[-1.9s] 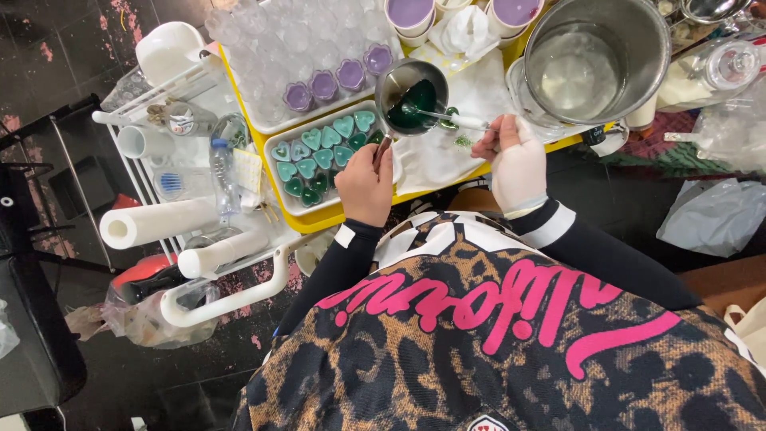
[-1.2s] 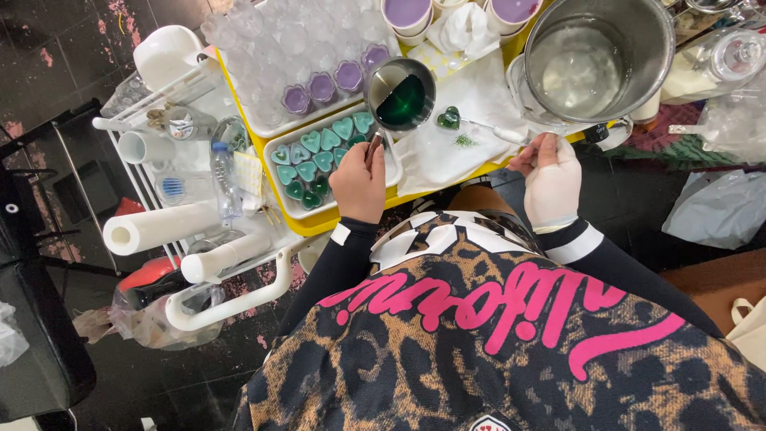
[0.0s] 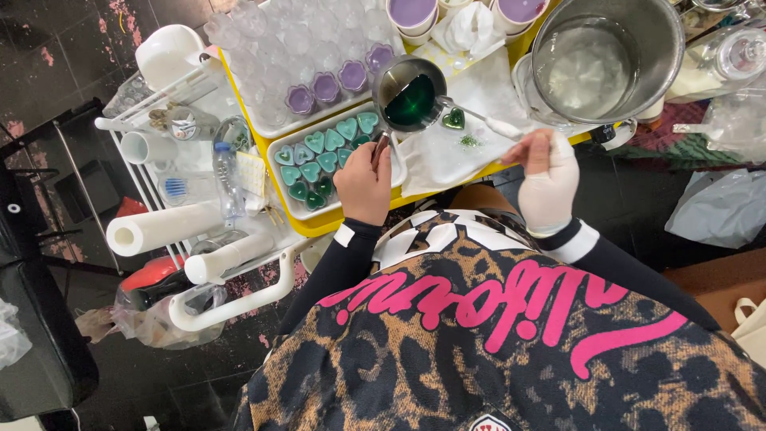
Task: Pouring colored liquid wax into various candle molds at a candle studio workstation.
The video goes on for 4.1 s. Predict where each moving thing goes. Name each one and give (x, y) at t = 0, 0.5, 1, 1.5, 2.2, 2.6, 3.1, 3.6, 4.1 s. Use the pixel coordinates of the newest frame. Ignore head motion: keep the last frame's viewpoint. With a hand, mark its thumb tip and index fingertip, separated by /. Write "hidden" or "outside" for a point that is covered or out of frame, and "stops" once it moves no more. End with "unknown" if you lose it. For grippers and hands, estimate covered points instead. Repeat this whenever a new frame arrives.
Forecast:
small steel ladle pot with wooden handle: (408, 96) (402, 99) (403, 100) (405, 100) (407, 102) (408, 102) (409, 102) (404, 102) (408, 120)
long metal spoon with white-wrapped handle: (500, 127) (458, 126) (480, 131) (511, 140) (509, 143) (510, 149) (506, 147) (520, 146) (511, 148)
right hand: (542, 136)/(526, 141) (495, 115)/(482, 128) (534, 124)/(517, 134) (559, 140)/(541, 150) (537, 154)/(527, 159) (537, 154)/(526, 164) (533, 153)/(522, 160) (565, 144)/(546, 154) (626, 102)/(593, 122)

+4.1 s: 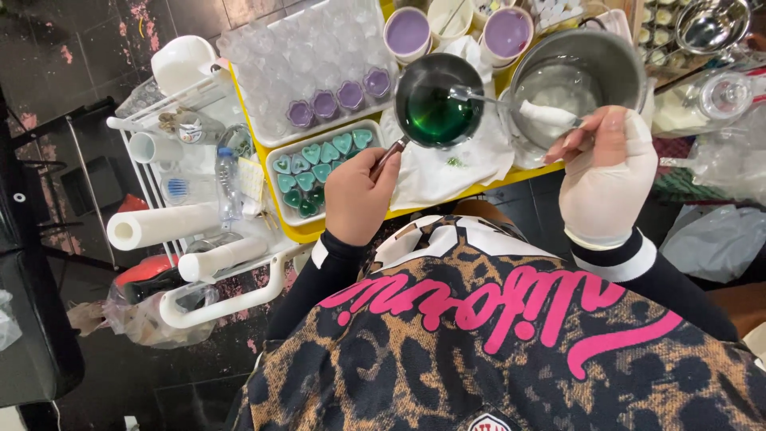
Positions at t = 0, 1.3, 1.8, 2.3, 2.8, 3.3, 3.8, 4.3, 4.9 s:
small steel ladle pot with wooden handle: (437, 103) (463, 142) (438, 147) (400, 152) (429, 103) stops
long metal spoon with white-wrapped handle: (541, 114) (528, 127) (506, 133) (475, 140) (572, 89) stops
heart-shaped mold with dark green wax: (458, 127) (458, 127) (458, 127) (458, 127) (458, 127) (458, 127) (458, 127) (433, 140) (434, 142)
left hand: (397, 158)/(391, 158) (426, 160)/(418, 164) (415, 162)/(402, 165) (394, 167)/(380, 166) (369, 155)/(362, 150) (330, 176)/(327, 176) (314, 181)/(311, 181) (316, 185)/(312, 181) (322, 187)/(319, 179)
right hand: (624, 115)/(593, 133) (569, 109)/(557, 120) (549, 119)/(538, 127) (507, 134)/(506, 126) (565, 104)/(578, 87) (457, 211)/(458, 199) (429, 162)/(448, 130) (435, 154)/(451, 126) (435, 155)/(449, 130)

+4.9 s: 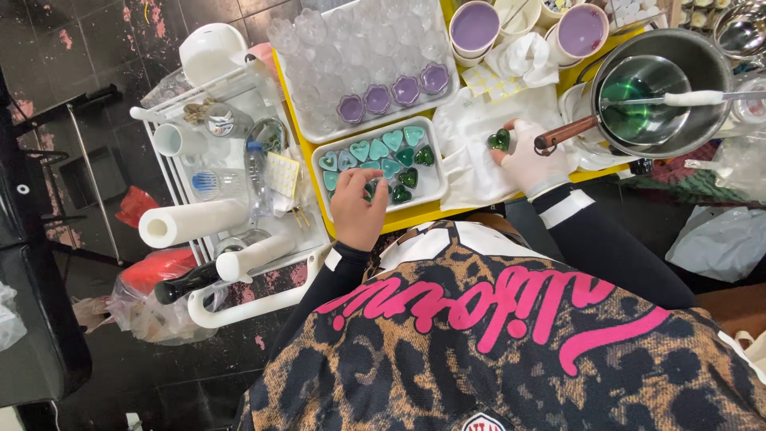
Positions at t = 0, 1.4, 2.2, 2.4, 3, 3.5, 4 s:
heart-shaped mold with dark green wax: (499, 140) (438, 171) stops
left hand: (384, 182)/(380, 174) (369, 194)/(364, 188) (366, 195)/(364, 190) (367, 195)/(364, 191) (369, 193)/(366, 188) (383, 187)/(380, 181) (433, 176)/(430, 169)
right hand: (493, 153)/(510, 128) (440, 181)/(450, 157) (434, 177)/(449, 156) (435, 177)/(449, 156) (432, 179)/(448, 159) (463, 157)/(456, 163) (470, 186)/(469, 177)

